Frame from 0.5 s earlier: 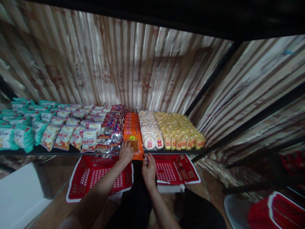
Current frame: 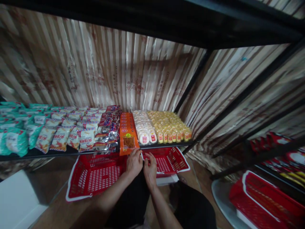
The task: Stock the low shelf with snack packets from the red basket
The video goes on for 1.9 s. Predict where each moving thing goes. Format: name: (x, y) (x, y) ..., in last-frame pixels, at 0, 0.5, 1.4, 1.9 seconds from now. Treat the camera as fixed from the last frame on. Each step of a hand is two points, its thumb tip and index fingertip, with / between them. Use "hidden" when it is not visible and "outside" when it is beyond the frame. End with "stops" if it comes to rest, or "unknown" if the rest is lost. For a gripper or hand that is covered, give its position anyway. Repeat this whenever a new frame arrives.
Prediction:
left hand: (139, 156)/(142, 152) (143, 185)/(149, 180) (129, 200)/(136, 194) (101, 213)/(109, 206)
right hand: (147, 159)/(145, 155) (153, 177)/(151, 171) (146, 184)/(144, 176) (126, 193)/(127, 183)

